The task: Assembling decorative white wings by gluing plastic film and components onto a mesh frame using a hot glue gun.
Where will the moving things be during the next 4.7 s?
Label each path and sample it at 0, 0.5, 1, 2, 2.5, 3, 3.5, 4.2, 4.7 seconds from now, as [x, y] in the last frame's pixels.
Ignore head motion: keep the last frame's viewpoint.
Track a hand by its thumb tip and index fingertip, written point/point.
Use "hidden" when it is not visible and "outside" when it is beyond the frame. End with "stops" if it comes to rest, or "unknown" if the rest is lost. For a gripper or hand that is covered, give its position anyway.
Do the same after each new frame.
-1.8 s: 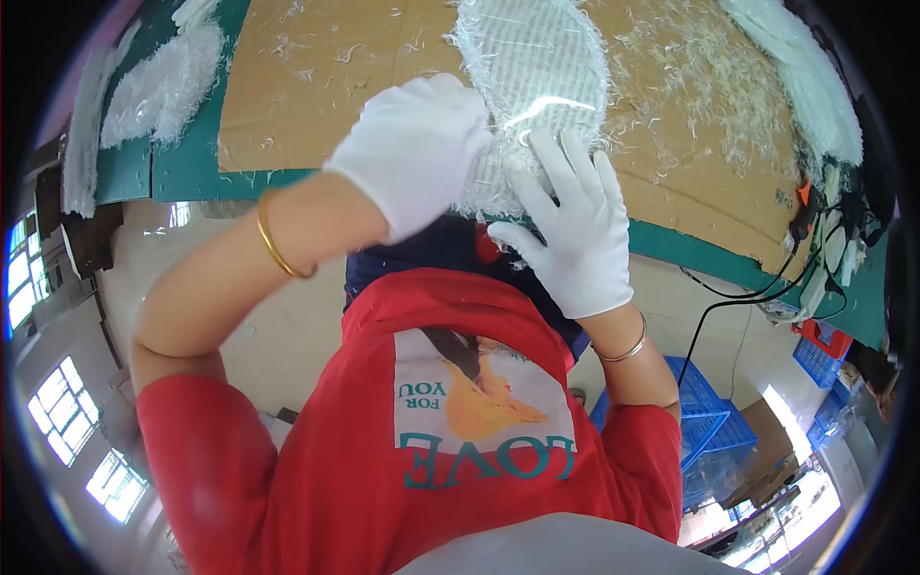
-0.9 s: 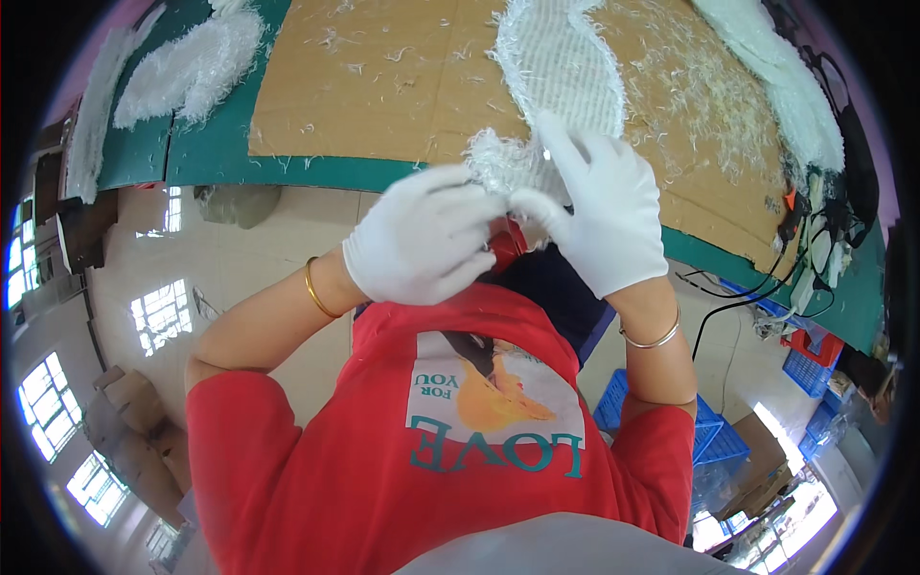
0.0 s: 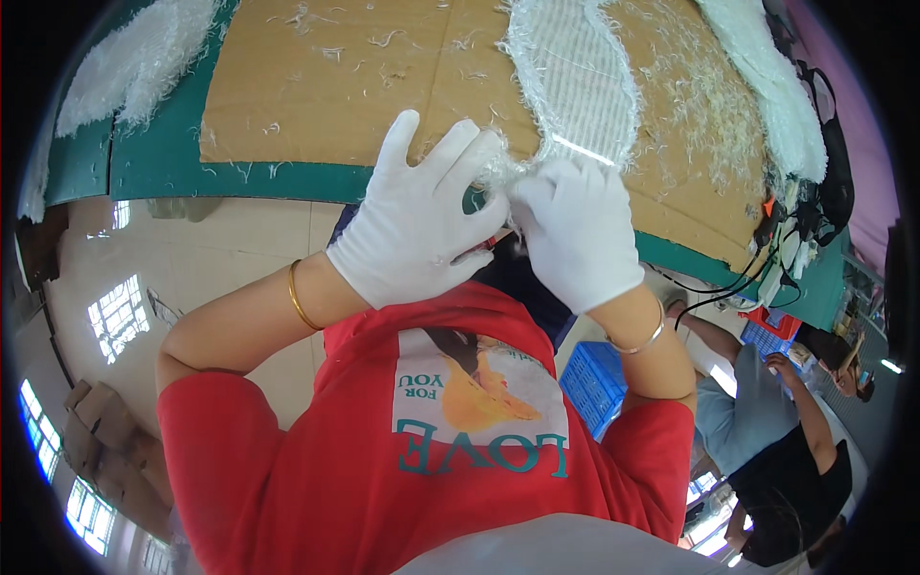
white fringed wing piece with plastic film: [572, 69] [576, 82] [577, 88] [555, 80] [554, 84] [565, 95] [572, 95] [584, 117] [575, 108]
black and orange hot glue gun: [765, 224] [765, 224] [765, 224] [765, 224] [765, 224] [765, 224] [765, 224] [782, 201] [764, 230]
left hand: [477, 252]/[491, 203] [473, 253]/[491, 208] [473, 204]/[471, 148] [498, 151]/[507, 142] [486, 230]/[504, 180] [460, 228]/[510, 194] [487, 232]/[520, 149] [514, 189]/[528, 128] [513, 198]/[526, 154]
right hand: [528, 201]/[529, 193] [522, 201]/[507, 169] [539, 237]/[543, 203] [506, 229]/[516, 182] [516, 231]/[526, 178] [524, 242]/[531, 180] [531, 242]/[543, 197] [771, 205]/[774, 217] [744, 255]/[735, 206]

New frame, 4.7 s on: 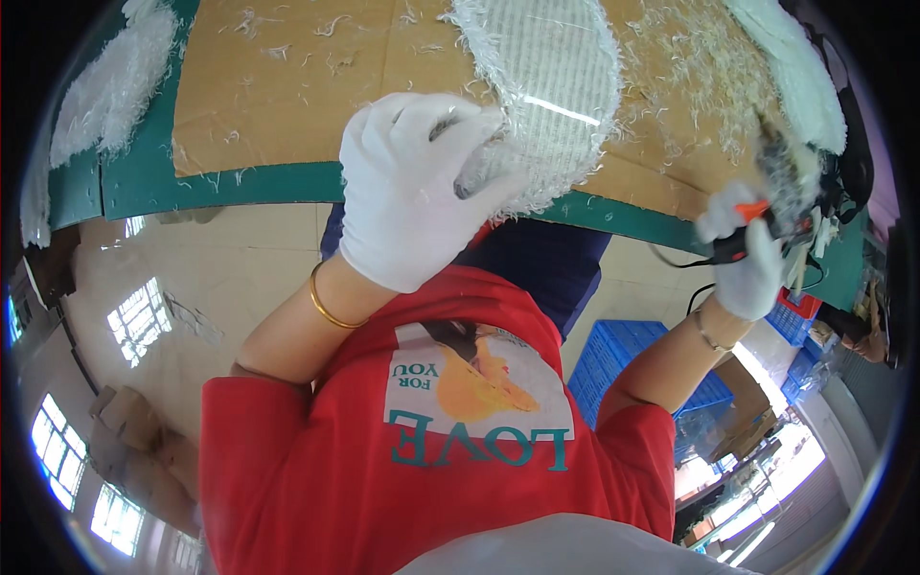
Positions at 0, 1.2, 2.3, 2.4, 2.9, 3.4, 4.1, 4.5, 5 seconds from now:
white fringed wing piece with plastic film: [546, 69] [536, 75] [515, 66] [514, 65] [478, 60] [476, 59] [509, 45] [515, 52] [521, 52]
black and orange hot glue gun: [779, 201] [587, 222] [644, 106] [646, 107] [628, 99] [630, 96] [643, 147] [631, 145] [653, 117]
left hand: [487, 174]/[493, 126] [460, 125]/[460, 127] [477, 139]/[479, 130] [480, 141]/[488, 131] [478, 250]/[486, 202] [477, 277]/[510, 194] [457, 221]/[482, 142] [453, 233]/[477, 163] [465, 233]/[497, 135]
right hand: [757, 230]/[746, 173] [549, 250]/[558, 207] [616, 117]/[578, 109] [611, 119]/[575, 107] [585, 112]/[552, 104] [587, 111]/[556, 102] [631, 176]/[611, 167] [615, 189]/[609, 196] [647, 147]/[612, 149]

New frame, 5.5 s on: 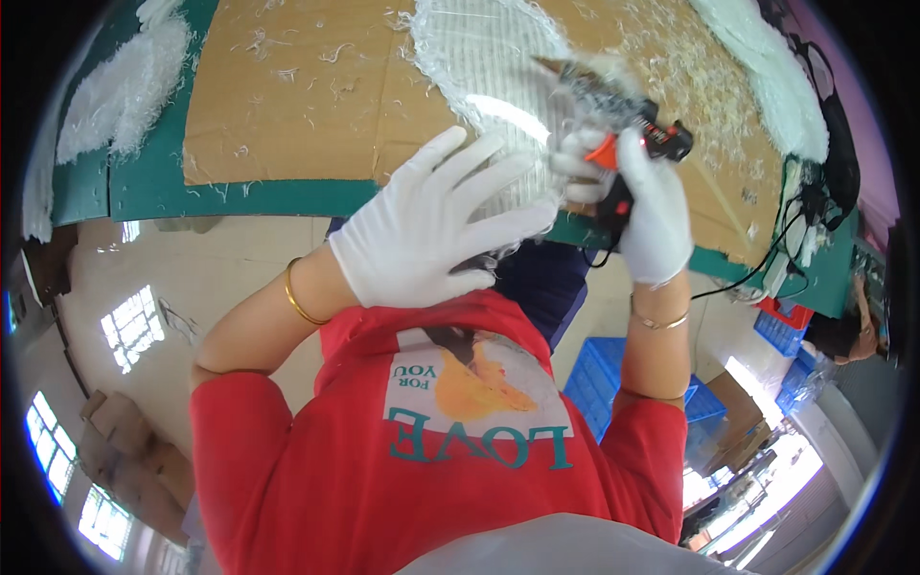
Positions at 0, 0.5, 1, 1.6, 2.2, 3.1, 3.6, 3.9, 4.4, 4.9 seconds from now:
white fringed wing piece with plastic film: [492, 65] [511, 93] [476, 4] [691, 53] outside outside outside outside [296, 38] hidden
black and orange hot glue gun: [625, 112] [743, 143] stops
left hand: [480, 271]/[521, 184] [395, 174]/[382, 139] [483, 217]/[505, 197] outside unknown
right hand: [632, 126]/[585, 138] [730, 145]/[749, 139] [531, 177]/[504, 206] [802, 254]/[789, 229] [730, 161]/[748, 131] [656, 127]/[667, 98] [736, 222]/[714, 119] [616, 137]/[557, 70] [684, 187]/[674, 113] unknown

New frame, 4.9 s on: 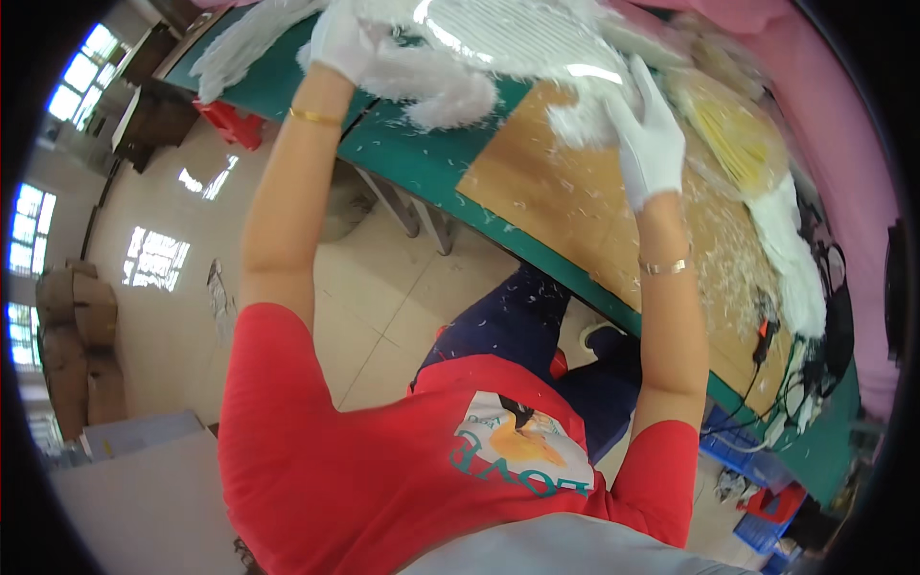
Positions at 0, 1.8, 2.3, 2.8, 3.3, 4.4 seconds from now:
white fringed wing piece with plastic film: [489, 26] [399, 50] [481, 79] [448, 77] [670, 77] [670, 77]
white fringed wing fabric: hidden hidden hidden hidden [799, 232] [855, 220]
left hand: outside [438, 127]/[470, 68] [425, 80]/[479, 60] [416, 87]/[450, 83] [649, 146]/[671, 146] [838, 177]/[831, 181]
right hand: [612, 92]/[634, 65] [801, 258]/[798, 258] [807, 280]/[807, 270] [773, 259]/[797, 221] [809, 229]/[806, 232] [870, 249]/[866, 245]

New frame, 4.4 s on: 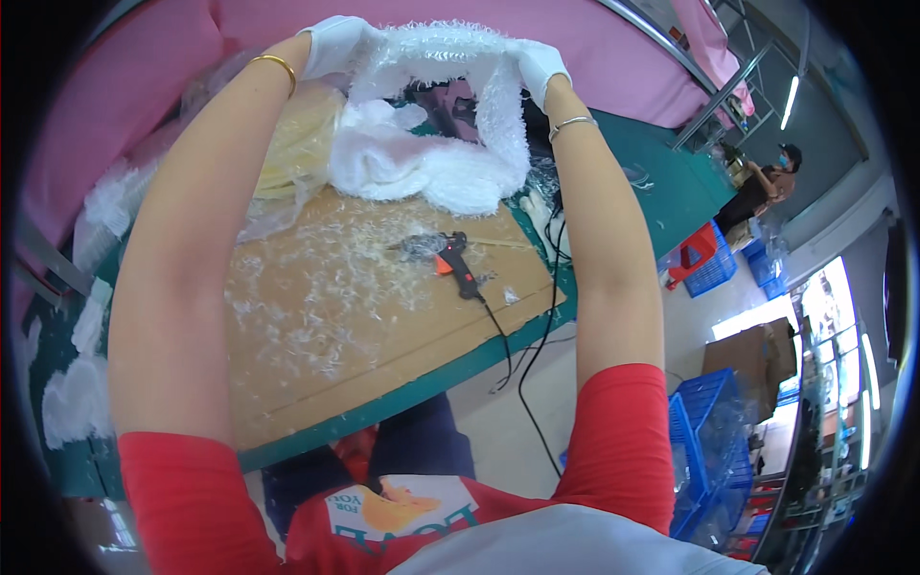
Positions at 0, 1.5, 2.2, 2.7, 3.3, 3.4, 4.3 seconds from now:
white fringed wing fabric: [453, 50] [368, 67] [354, 22] [90, 132] [79, 271] [86, 285] [224, 361]
left hand: [386, 46]/[388, 57] [349, 37]/[354, 34] [228, 23]/[237, 4] unknown
right hand: [502, 47]/[499, 50] [461, 122]/[483, 120] [491, 92]/[500, 93] [490, 40]/[549, 28] [164, 296]/[157, 275] [221, 260]/[210, 250] [302, 370]/[272, 364]

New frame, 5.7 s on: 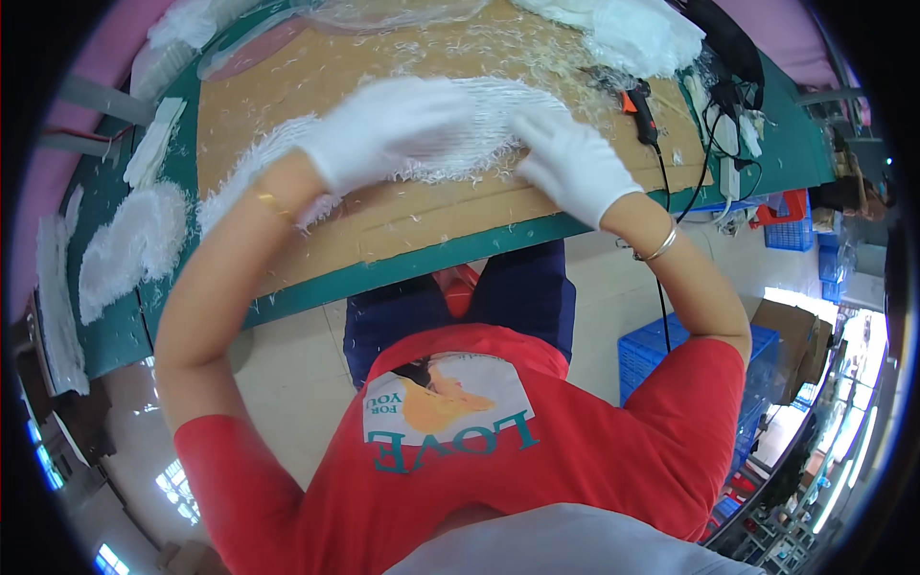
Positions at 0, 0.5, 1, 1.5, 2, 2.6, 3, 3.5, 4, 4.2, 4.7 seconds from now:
white fringed wing fabric: [424, 137] [359, 149] [339, 178] [319, 170] [342, 171] [336, 158] [340, 176] [330, 163] stops
left hand: [426, 155]/[462, 111] [466, 169]/[485, 110] [314, 253]/[278, 210] [307, 252]/[278, 213] [213, 180]/[220, 184] [169, 154]/[214, 152] [230, 250]/[230, 243] [268, 271]/[239, 209] [237, 284]/[195, 254] [236, 289]/[200, 261] [218, 296]/[200, 261]
right hand: [525, 179]/[510, 134] [580, 239]/[551, 198] [266, 183]/[242, 198] [223, 162]/[200, 167] [277, 178]/[241, 185] [242, 207]/[226, 203] [293, 174]/[263, 172] [268, 130]/[244, 111] [259, 68]/[260, 20] [253, 81]/[249, 40] [242, 76]/[233, 74]

